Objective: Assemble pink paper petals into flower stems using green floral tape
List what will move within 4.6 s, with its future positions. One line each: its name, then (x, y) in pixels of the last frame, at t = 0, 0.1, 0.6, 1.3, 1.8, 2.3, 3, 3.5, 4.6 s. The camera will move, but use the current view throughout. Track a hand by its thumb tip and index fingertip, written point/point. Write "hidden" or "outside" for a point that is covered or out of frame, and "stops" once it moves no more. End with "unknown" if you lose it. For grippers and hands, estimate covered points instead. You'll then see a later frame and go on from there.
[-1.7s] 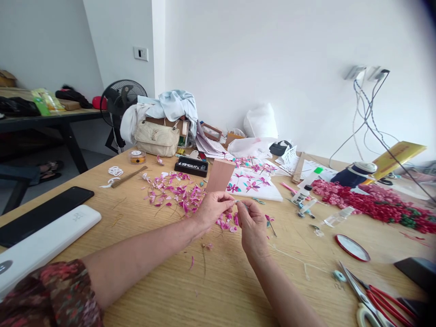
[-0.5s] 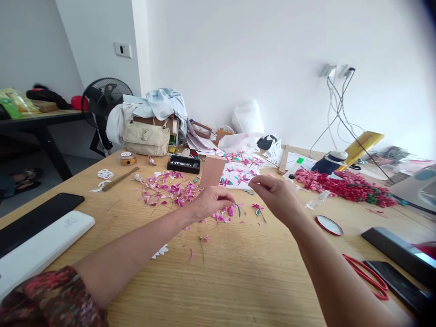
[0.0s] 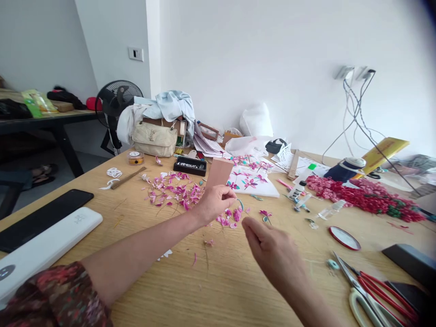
wire stem with green leaf: (240, 203) (243, 209) (242, 201) (245, 203) (253, 214) (245, 210) (246, 211) (253, 206) (260, 228)
thin pale green strand of floral tape: (242, 218) (256, 206) (237, 224) (239, 225) (253, 204) (255, 220) (241, 224) (243, 214) (261, 202)
left hand: (236, 200)/(238, 202) (240, 206)/(242, 209) (238, 200)/(238, 201) (242, 202)/(240, 204) (251, 212)/(249, 213) (241, 208)/(242, 211) (241, 210)/(243, 214) (249, 205)/(246, 208) (254, 223)/(254, 226)
right hand: (249, 225)/(245, 232) (262, 210)/(258, 216) (243, 233)/(238, 240) (242, 232)/(238, 239) (256, 204)/(254, 212) (262, 223)/(257, 230) (248, 231)/(245, 239) (243, 217)/(241, 226) (264, 203)/(261, 211)

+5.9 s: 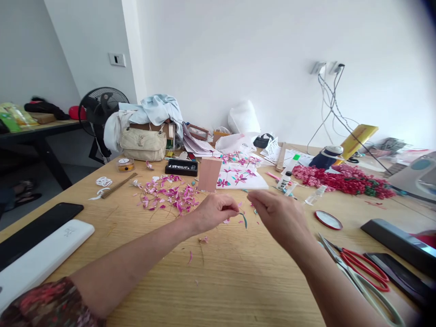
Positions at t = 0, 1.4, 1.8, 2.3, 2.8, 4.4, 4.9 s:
wire stem with green leaf: (244, 217) (248, 222) (239, 205) (246, 208) (247, 220) (225, 186) (219, 177)
thin pale green strand of floral tape: (247, 198) (250, 201) (235, 224) (238, 211) (248, 199) (284, 192) (265, 205)
left hand: (237, 212)/(239, 216) (243, 217)/(242, 220) (235, 205)/(234, 206) (241, 208)/(239, 210) (241, 217)/(241, 220) (222, 187)/(222, 189) (217, 177)/(213, 178)
right hand: (250, 204)/(249, 211) (255, 202)/(253, 209) (240, 229)/(242, 241) (239, 210)/(238, 219) (250, 200)/(249, 208) (297, 195)/(285, 190) (313, 233)/(305, 225)

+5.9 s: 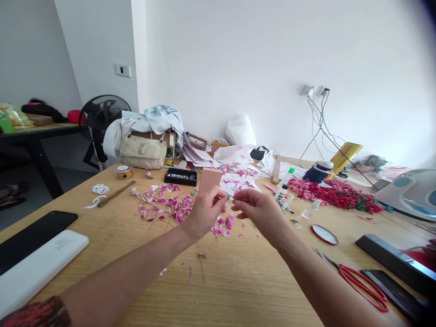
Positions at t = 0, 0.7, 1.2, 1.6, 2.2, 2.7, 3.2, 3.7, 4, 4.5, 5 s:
wire stem with green leaf: (228, 196) (227, 197) (226, 198) (240, 224) (235, 214) (241, 210) (249, 230) (228, 210) (235, 209) (234, 227) (225, 203)
thin pale green strand of floral tape: (234, 199) (240, 203) (227, 209) (239, 208) (234, 232) (234, 222) (247, 208) (230, 216) (229, 208) (236, 210) (224, 210)
left hand: (227, 199)/(228, 200) (227, 198)/(226, 200) (225, 200)/(224, 203) (236, 220)/(237, 225) (231, 212)/(235, 218) (236, 210)/(235, 211) (244, 225)/(243, 228) (225, 210)/(227, 214) (231, 207)/(229, 209) (230, 221)/(232, 226) (227, 199)/(223, 201)
right hand: (233, 202)/(233, 199) (239, 203)/(238, 205) (229, 213)/(224, 218) (241, 207)/(242, 218) (240, 235)/(243, 248) (236, 224)/(236, 234) (250, 208)/(249, 215) (234, 216)/(234, 226) (232, 206)/(230, 214) (239, 210)/(237, 218) (228, 216)/(222, 220)

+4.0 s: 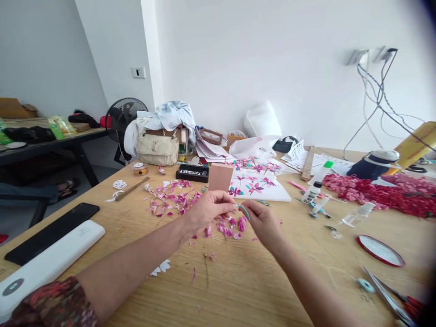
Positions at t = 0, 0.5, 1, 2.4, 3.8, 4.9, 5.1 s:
wire stem with green leaf: (243, 210) (243, 230) (232, 203) (243, 210) (246, 218) (239, 210) (250, 237)
thin pale green strand of floral tape: (239, 208) (247, 211) (233, 210) (237, 214) (244, 206) (235, 234) (255, 206)
left hand: (239, 208)/(237, 209) (238, 223)/(240, 229) (234, 198)/(230, 199) (240, 211)/(237, 213) (241, 215)/(238, 215) (233, 208)/(236, 213) (244, 229)/(246, 234)
right hand: (242, 206)/(240, 215) (249, 211)/(248, 219) (237, 217)/(231, 221) (238, 219)/(234, 225) (247, 207)/(249, 218) (242, 236)/(242, 250) (257, 207)/(256, 216)

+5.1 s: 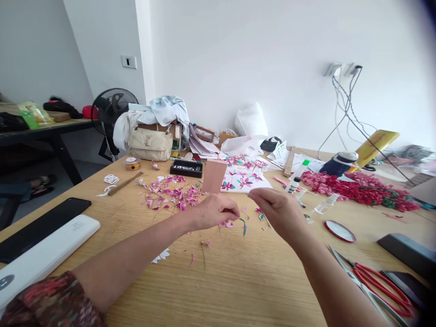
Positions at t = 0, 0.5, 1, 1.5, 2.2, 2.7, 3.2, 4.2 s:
wire stem with green leaf: (243, 223) (235, 205) (241, 202) (248, 218) (246, 226) (240, 212) (242, 205) (247, 228)
thin pale green strand of floral tape: (247, 197) (238, 218) (232, 220) (241, 207) (251, 198) (243, 220) (233, 226) (255, 209)
left hand: (239, 217)/(240, 221) (229, 203)/(231, 206) (235, 202)/(234, 203) (241, 216)/(239, 216) (241, 219)/(241, 223) (234, 209)/(234, 212) (236, 203)/(235, 204) (240, 222)/(241, 225)
right hand: (250, 198)/(248, 205) (244, 221)/(244, 232) (235, 222)/(238, 234) (244, 205)/(243, 214) (254, 200)/(252, 207) (251, 221)/(250, 233) (237, 229)/(239, 244) (257, 210)/(256, 220)

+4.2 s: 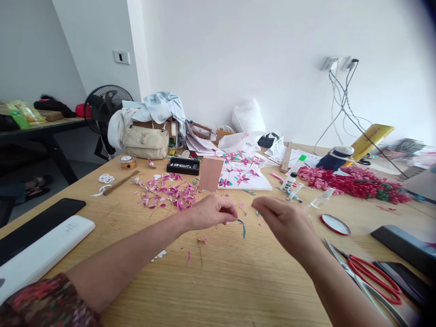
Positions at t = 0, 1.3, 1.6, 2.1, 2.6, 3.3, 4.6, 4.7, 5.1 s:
wire stem with green leaf: (243, 224) (240, 222) (247, 211) (249, 230) (238, 216) (239, 215) (234, 220) (240, 220) (224, 195)
thin pale green strand of floral tape: (251, 205) (246, 214) (236, 214) (250, 203) (240, 217) (240, 196) (238, 199) (240, 198) (223, 210)
left hand: (236, 218)/(237, 222) (235, 218)/(236, 221) (240, 210)/(239, 212) (240, 224)/(242, 228) (233, 213)/(234, 219) (233, 210)/(233, 213) (228, 213)/(228, 215) (235, 216)/(233, 218) (221, 195)/(220, 196)
right hand: (253, 206)/(252, 216) (252, 216)/(249, 225) (236, 214)/(239, 226) (252, 204)/(254, 215) (246, 221)/(245, 232) (244, 199)/(245, 210) (240, 203)/(241, 214) (242, 198)/(244, 210) (230, 213)/(231, 224)

